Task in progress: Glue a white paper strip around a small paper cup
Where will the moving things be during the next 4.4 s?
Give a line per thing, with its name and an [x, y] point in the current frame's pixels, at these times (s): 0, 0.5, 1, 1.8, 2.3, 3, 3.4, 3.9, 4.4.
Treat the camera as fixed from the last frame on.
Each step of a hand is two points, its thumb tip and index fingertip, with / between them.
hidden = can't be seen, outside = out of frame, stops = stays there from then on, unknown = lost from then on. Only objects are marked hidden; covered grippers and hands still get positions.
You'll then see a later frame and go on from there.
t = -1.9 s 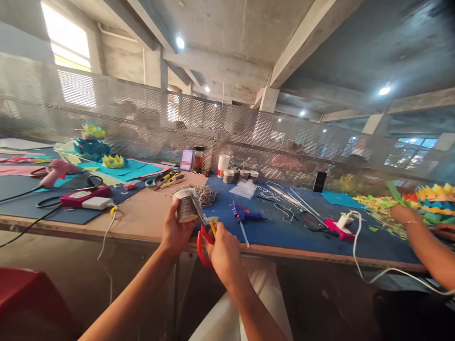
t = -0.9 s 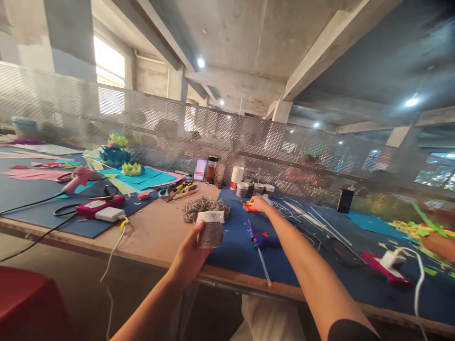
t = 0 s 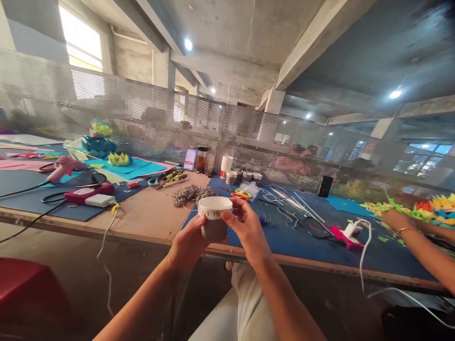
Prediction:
twine-wrapped paper cup: [215, 218] [224, 227] [230, 234] [209, 221] [211, 212] [228, 185] [240, 180] [240, 186] [239, 187]
blue hot glue gun: [262, 221] hidden hidden [244, 219] [245, 216] [270, 177] [268, 167] [259, 185] [256, 186]
left hand: [206, 216]/[220, 209] [216, 227]/[225, 213] [225, 237]/[235, 221] [202, 213]/[215, 210] [201, 206]/[218, 202] [224, 180]/[233, 183] [237, 173]/[246, 180] [236, 178]/[245, 187] [236, 179]/[245, 186]
right hand: [222, 211]/[226, 201] [242, 226]/[239, 213] [242, 238]/[248, 222] [253, 225]/[247, 214] [253, 221]/[248, 211] [265, 183]/[261, 180] [261, 169]/[259, 174] [255, 187]/[254, 194] [253, 188]/[251, 192]

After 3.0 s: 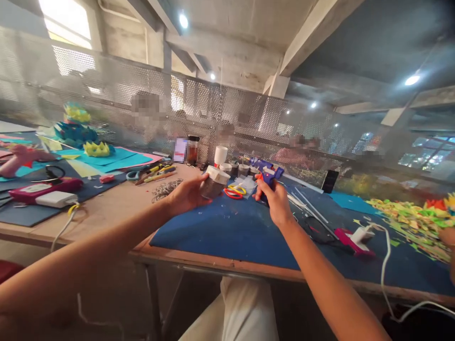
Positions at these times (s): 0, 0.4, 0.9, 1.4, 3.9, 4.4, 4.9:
twine-wrapped paper cup: [214, 183] [232, 176] [232, 182] stops
blue hot glue gun: [267, 173] [265, 160] [254, 179] [251, 181] stops
left hand: [208, 176]/[221, 180] [228, 167]/[238, 175] [228, 173]/[238, 183] [228, 174]/[238, 183] [230, 174]/[239, 188] stops
right hand: [259, 180]/[255, 177] [255, 163]/[254, 169] [248, 185]/[248, 192] [246, 185]/[244, 189] [246, 186]/[247, 193] stops

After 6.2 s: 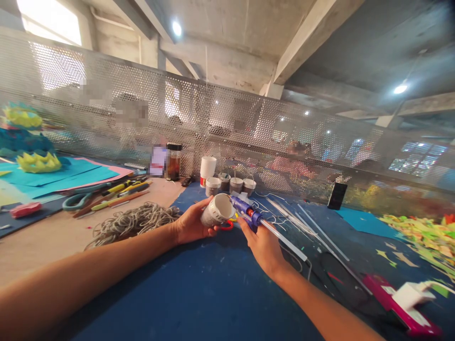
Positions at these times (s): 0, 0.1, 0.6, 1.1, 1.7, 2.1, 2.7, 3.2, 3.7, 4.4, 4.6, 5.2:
blue hot glue gun: [246, 211] [246, 211] [247, 211] [246, 210] [247, 209] [247, 211] [246, 211] [246, 210] [250, 208] [256, 205] [254, 205] [252, 205]
right hand: [239, 218]/[241, 224] [239, 218]/[241, 224] [240, 218]/[242, 222] [241, 218]/[242, 221] [241, 218]/[243, 221] [241, 218]/[243, 220] [241, 217]/[243, 220] [241, 217]/[243, 220] [242, 216]/[241, 221] [253, 206]/[247, 221] [252, 208]/[245, 222] [249, 209]/[244, 224]

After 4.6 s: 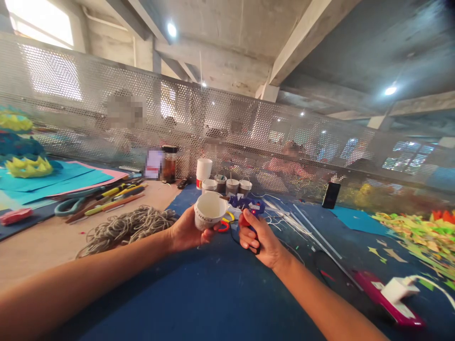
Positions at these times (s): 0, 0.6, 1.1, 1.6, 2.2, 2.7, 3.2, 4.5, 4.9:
left hand: [211, 204]/[220, 215] [210, 204]/[220, 213] [206, 198]/[216, 206] [209, 202]/[218, 210] [207, 200]/[217, 207] [208, 201]/[218, 207] [206, 199]/[216, 206] stops

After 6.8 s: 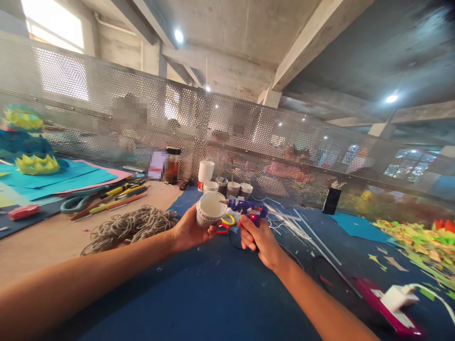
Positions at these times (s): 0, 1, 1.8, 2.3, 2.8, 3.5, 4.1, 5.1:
twine-wrapped paper cup: [210, 210] [213, 213] [212, 214] [213, 218] [213, 219] [213, 216] [213, 218] [220, 215]
blue hot glue gun: [248, 209] [250, 207] [254, 206] [248, 209] [251, 208] [256, 205] [254, 207] [263, 202]
left hand: [209, 204]/[220, 210] [210, 204]/[221, 215] [212, 206]/[222, 219] [216, 210]/[224, 224] [216, 211]/[224, 223] [215, 210]/[223, 221] [215, 209]/[224, 223] [215, 201]/[228, 217]
right hand: [243, 215]/[240, 228] [242, 217]/[248, 232] [247, 213]/[245, 225] [249, 212]/[242, 226] [247, 214]/[243, 228] [249, 213]/[248, 224] [249, 213]/[247, 225] [257, 203]/[251, 213]

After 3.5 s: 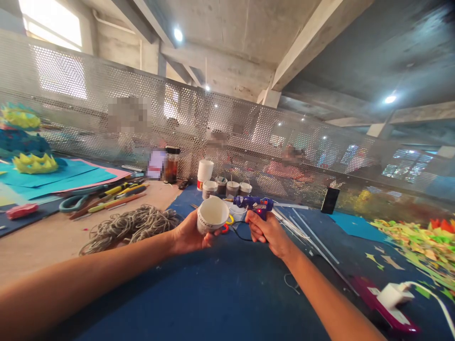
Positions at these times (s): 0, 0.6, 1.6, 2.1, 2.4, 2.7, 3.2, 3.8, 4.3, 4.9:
twine-wrapped paper cup: [212, 215] [213, 217] [219, 214] [228, 216] [225, 219] [215, 207] [214, 206] [213, 200] stops
blue hot glue gun: [255, 205] [253, 207] [262, 201] [261, 206] [261, 206] [255, 210] [243, 218] [244, 216] [246, 214] [248, 211]
left hand: [214, 209]/[222, 221] [214, 209]/[224, 222] [214, 201]/[227, 216] [218, 215]/[234, 212] [223, 225]/[237, 217] [225, 217]/[224, 203] [224, 215]/[222, 203] [222, 214]/[217, 193] stops
right hand: [248, 212]/[247, 224] [248, 212]/[246, 225] [256, 202]/[250, 212] [250, 207]/[244, 217] [250, 207]/[245, 220] [243, 215]/[243, 223] [235, 224]/[236, 224] [236, 223]/[237, 224] [237, 220]/[239, 227] [240, 217]/[243, 227]

